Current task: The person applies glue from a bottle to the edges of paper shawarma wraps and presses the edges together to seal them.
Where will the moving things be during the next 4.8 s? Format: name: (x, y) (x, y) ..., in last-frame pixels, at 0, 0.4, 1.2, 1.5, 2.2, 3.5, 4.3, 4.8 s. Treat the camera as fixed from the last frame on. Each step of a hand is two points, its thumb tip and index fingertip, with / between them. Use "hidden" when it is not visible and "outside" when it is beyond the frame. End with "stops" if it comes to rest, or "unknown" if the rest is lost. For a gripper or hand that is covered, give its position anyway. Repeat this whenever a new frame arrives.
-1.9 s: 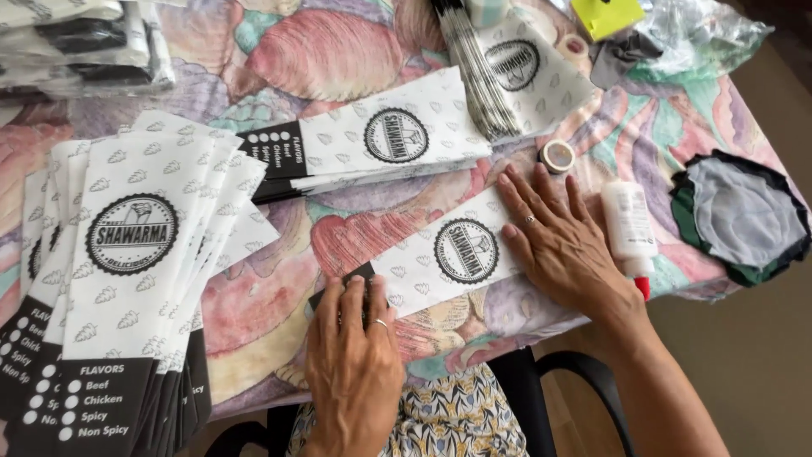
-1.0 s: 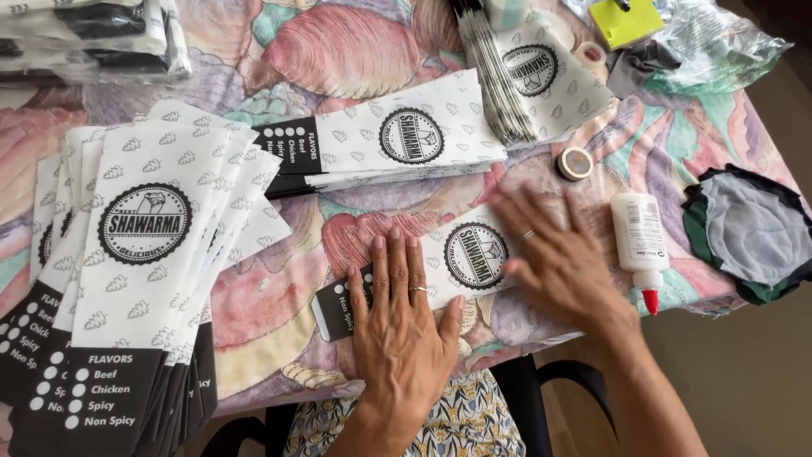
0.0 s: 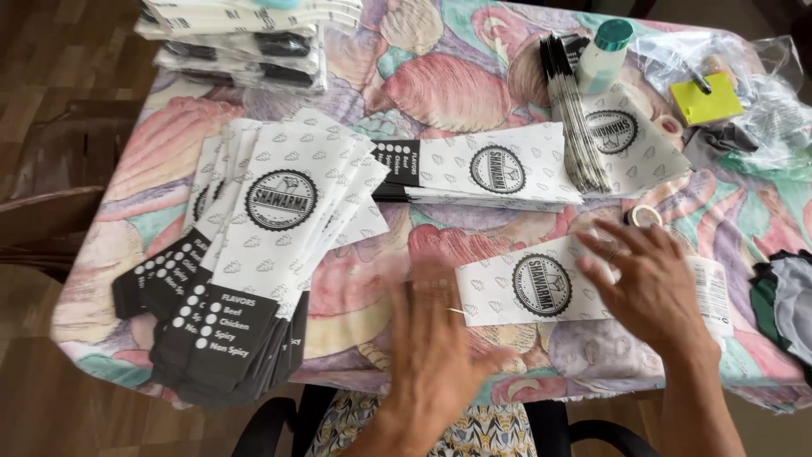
white glue bottle with red tip: (712, 298) (712, 298) (702, 306) (738, 325) (708, 333) (699, 299) stops
black and white paper shawarma wrap: (518, 288) (499, 362) (298, 217) stops
black and white paper shawarma wrap: (475, 166) (474, 165) (510, 288) (511, 287) (517, 287) stops
left hand: (522, 349)/(447, 287) (450, 388)/(476, 337) (442, 337)/(456, 301) (445, 301)/(445, 291) (444, 289)/(440, 279) (472, 348)/(483, 309) (476, 379)/(457, 292) (506, 311)/(516, 314)
right hand: (580, 265)/(578, 235) (508, 212)/(489, 177) (686, 304)/(699, 285) (756, 352)/(778, 317) (708, 353)/(742, 365) (713, 286)/(745, 256) (521, 328)/(509, 276) (557, 284)/(560, 230)

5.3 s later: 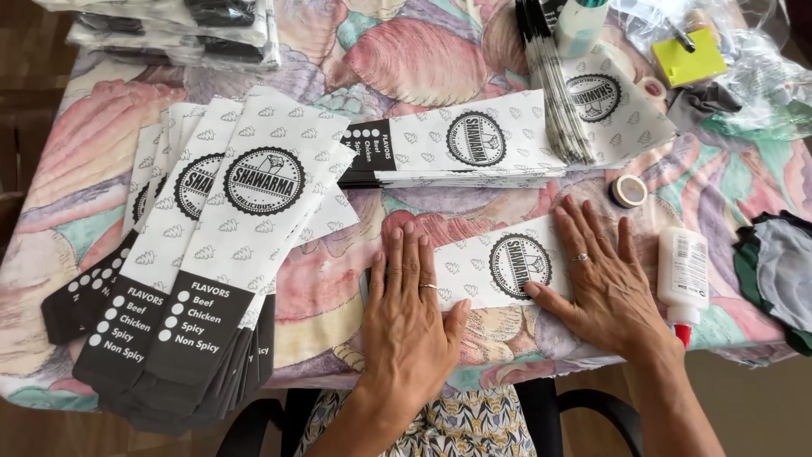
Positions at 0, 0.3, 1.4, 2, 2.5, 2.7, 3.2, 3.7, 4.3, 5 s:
white glue bottle with red tip: (684, 277) (684, 277) (676, 278) (699, 291) (688, 285) (625, 293) (445, 319) (671, 269) stops
black and white paper shawarma wrap: (495, 269) (237, 228) stops
black and white paper shawarma wrap: (450, 140) (450, 140) (487, 275) (486, 273) (491, 275) (489, 273) (496, 263) (488, 274) (507, 386) (477, 307)
left hand: (469, 298)/(424, 234) (508, 355)/(469, 252) (435, 335)/(433, 300) (424, 303)/(422, 310) (430, 291)/(425, 274) (432, 283)/(413, 289) (430, 277)/(415, 280) (471, 377)/(462, 305) (436, 404)/(432, 385) (388, 342)/(420, 315)
right hand: (532, 288)/(557, 207) (555, 242)/(606, 208) (672, 272)/(721, 241) (708, 313)/(735, 289) (692, 302)/(722, 312) (637, 314)/(662, 287) (446, 347)/(464, 306) (686, 257)/(719, 233) (609, 368)/(610, 356) (556, 364)/(549, 344)

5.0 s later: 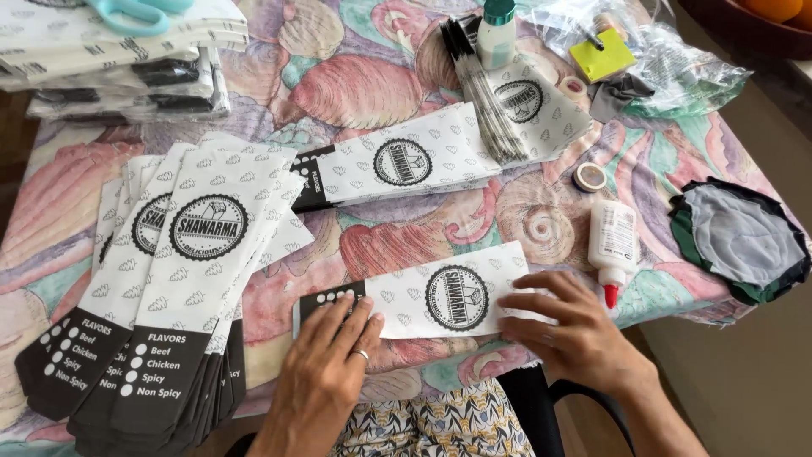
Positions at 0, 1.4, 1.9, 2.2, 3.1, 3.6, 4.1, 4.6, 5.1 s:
white glue bottle with red tip: (613, 244) (613, 244) (613, 244) (613, 244) (618, 252) (606, 252) (478, 286) (576, 233) (610, 228)
black and white paper shawarma wrap: (429, 301) (421, 299) (328, 283) (193, 270) (202, 262) stops
black and white paper shawarma wrap: (378, 166) (378, 166) (388, 150) (432, 269) (431, 264) (433, 266) (432, 257) (424, 268) (427, 267)
left hand: (352, 348)/(377, 317) (418, 329)/(339, 267) (261, 310)/(258, 276) (139, 285)/(126, 259) (374, 303)/(372, 295) (363, 295)/(361, 291) (363, 281)/(358, 286) (381, 316)/(372, 299) (381, 329)/(381, 317)
right hand: (505, 342)/(495, 324) (499, 319)/(480, 247) (434, 208)/(407, 172) (492, 316)/(457, 276) (627, 271)/(647, 244) (607, 267)/(632, 251) (479, 304)/(495, 273) (587, 242)/(605, 206) (532, 270)/(522, 261)

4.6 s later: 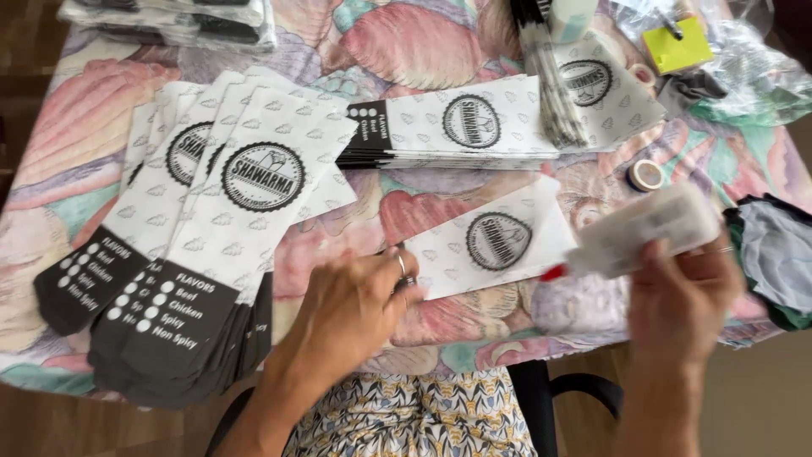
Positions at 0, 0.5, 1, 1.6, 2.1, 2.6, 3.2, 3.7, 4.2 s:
white glue bottle with red tip: (641, 234) (664, 234) stops
black and white paper shawarma wrap: (473, 248) (475, 247) (478, 248) (476, 248) (470, 253) (474, 250) (472, 253) (361, 245) (243, 208)
black and white paper shawarma wrap: (445, 123) (445, 123) (445, 123) (445, 123) (445, 123) (445, 123) (445, 123) (467, 147) (468, 257)
left hand: (423, 291)/(416, 272) (420, 305)/(421, 292) (422, 304)/(425, 298) (423, 319)/(426, 292) (492, 266)/(500, 212) (410, 290)/(352, 239) (411, 311)/(429, 268) (291, 281)/(278, 236) (339, 259)/(327, 232)
right hand: (654, 244)/(678, 209) (584, 266)/(576, 254) (564, 273)/(556, 264) (526, 275)/(511, 196) (529, 272)/(518, 191) (532, 281)/(531, 183) (532, 198)/(545, 160) (528, 197)/(503, 180) (535, 273)/(529, 235)

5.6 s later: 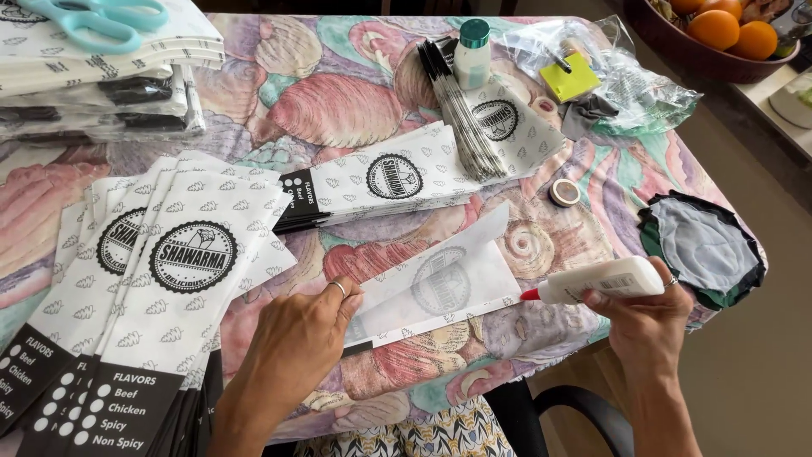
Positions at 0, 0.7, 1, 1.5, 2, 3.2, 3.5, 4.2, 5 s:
white glue bottle with red tip: (599, 282) (382, 331) (521, 269) (576, 265) (576, 265) (576, 265) (576, 265) (616, 258) (572, 271)
black and white paper shawarma wrap: (425, 287) (421, 280) (411, 287) (417, 295) (417, 295) (167, 309) stops
black and white paper shawarma wrap: (370, 182) (370, 182) (370, 182) (370, 182) (370, 182) (389, 210) (413, 291) (413, 282) (418, 282)
left hand: (357, 305)/(343, 310) (357, 289)/(357, 291) (375, 330)/(369, 294) (384, 372)/(393, 336) (354, 388)/(362, 342) (110, 350)/(51, 311) (345, 352)/(352, 322) (360, 333)/(353, 338) (350, 308)/(341, 308)
right hand: (591, 303)/(623, 275) (375, 358)/(399, 323) (526, 277)/(537, 243) (500, 299)/(501, 245) (493, 347)/(485, 279) (430, 232)/(393, 220) (484, 305)/(460, 302) (629, 276)/(632, 273) (580, 288)/(597, 270)

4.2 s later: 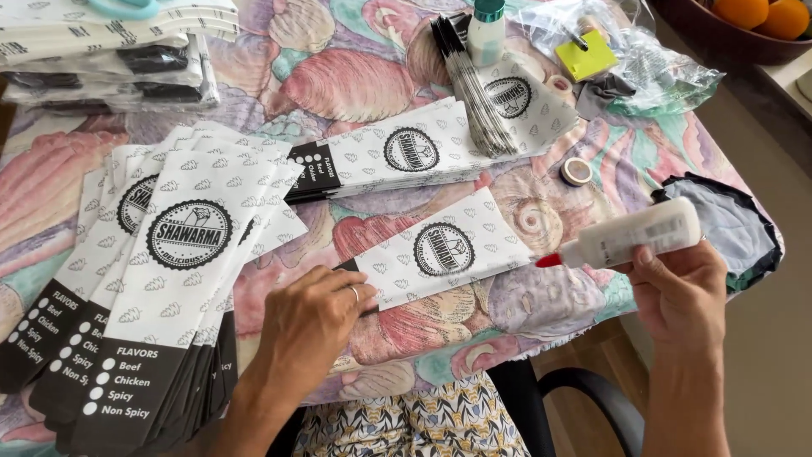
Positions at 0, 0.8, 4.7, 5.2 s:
white glue bottle with red tip: (627, 236) (583, 248) hidden (545, 229)
left hand: (368, 304)/(361, 308) (358, 279)/(350, 279) unknown
right hand: (640, 254)/(643, 251) (588, 265)/(607, 248) unknown

